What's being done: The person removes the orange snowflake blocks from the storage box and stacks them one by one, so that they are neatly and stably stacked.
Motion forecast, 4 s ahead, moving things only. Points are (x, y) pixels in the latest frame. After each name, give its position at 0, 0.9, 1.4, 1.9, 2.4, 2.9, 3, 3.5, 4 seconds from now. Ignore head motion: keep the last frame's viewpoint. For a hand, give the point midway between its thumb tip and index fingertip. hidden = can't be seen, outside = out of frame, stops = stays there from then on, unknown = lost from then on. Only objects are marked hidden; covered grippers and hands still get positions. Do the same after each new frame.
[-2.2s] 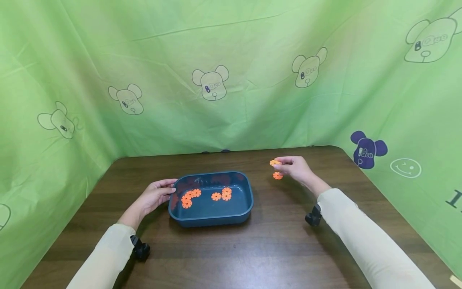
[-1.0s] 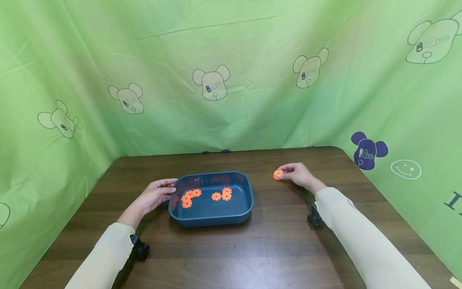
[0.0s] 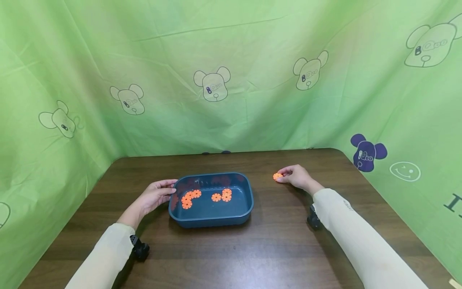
right hand: (290, 177) (290, 174) (279, 167) (255, 164) (235, 174) (228, 186) (227, 188) (224, 195) (224, 196)

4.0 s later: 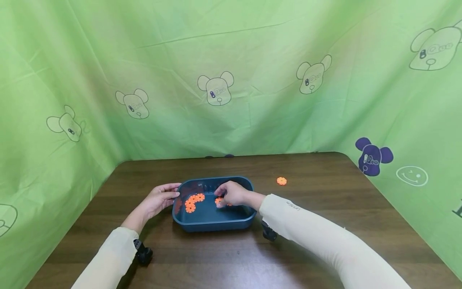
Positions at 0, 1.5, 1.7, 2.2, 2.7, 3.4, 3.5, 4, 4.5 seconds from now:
orange snowflake block: (219, 201) (219, 204) (218, 204) (219, 204) (218, 202) (220, 194) (221, 192) (234, 178) (250, 172)
right hand: (228, 200) (229, 205) (229, 204) (229, 204) (227, 203) (230, 194) (232, 191) (246, 178) (262, 172)

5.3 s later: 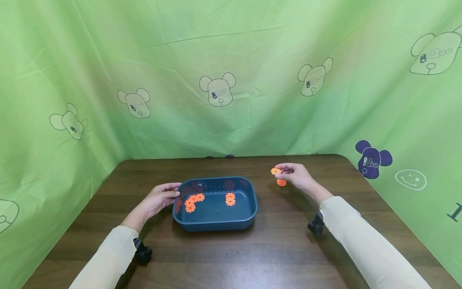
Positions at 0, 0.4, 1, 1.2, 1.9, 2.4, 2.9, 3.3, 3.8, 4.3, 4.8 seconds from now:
orange snowflake block: (276, 171) (282, 175) (282, 180) stops
right hand: (288, 172) (294, 175) (294, 179) (293, 180) (293, 181) (293, 180) (289, 171) (276, 170) (258, 175) (242, 184) (237, 189)

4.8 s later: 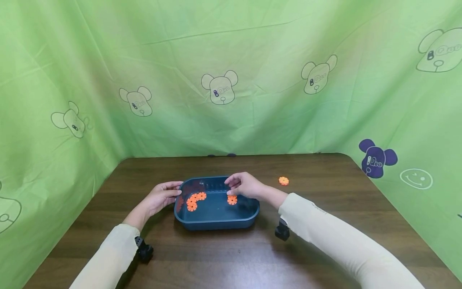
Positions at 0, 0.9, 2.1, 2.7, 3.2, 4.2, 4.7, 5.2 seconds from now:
orange snowflake block: (232, 201) (231, 201) (217, 211) (217, 210) (218, 210) (218, 210) stops
orange snowflake block: (232, 196) (230, 196) (214, 201) stops
right hand: (239, 188) (239, 197) (224, 202) (228, 207) stops

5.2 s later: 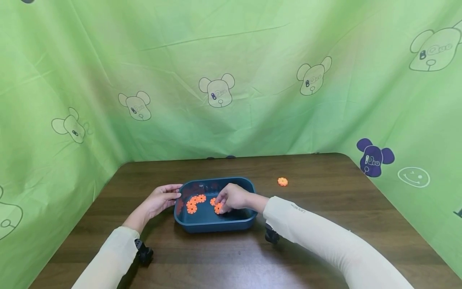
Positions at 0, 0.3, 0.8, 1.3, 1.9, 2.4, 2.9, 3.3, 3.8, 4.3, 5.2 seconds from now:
orange snowflake block: (219, 208) (220, 202) (228, 189) (242, 178) (266, 171) (279, 170) (284, 174) (283, 177) stops
right hand: (230, 208) (231, 202) (240, 188) (256, 178) (280, 171) (291, 171) (296, 173) (296, 176) (296, 178) stops

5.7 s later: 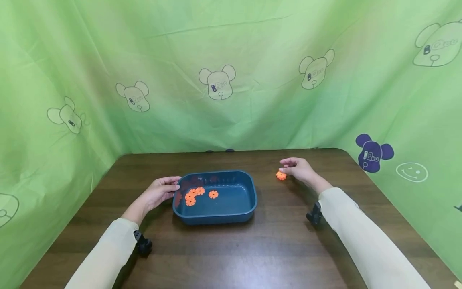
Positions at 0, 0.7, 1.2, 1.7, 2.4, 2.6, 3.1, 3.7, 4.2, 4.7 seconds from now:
orange snowflake block: (213, 194) (213, 194) (213, 194) (213, 194) (212, 193) (212, 193) (212, 194) (212, 196) (212, 194) (217, 183)
right hand: (292, 166) (261, 163) (236, 172) (224, 183) (223, 192) (222, 192) (222, 194) (223, 195) (223, 195) (227, 183)

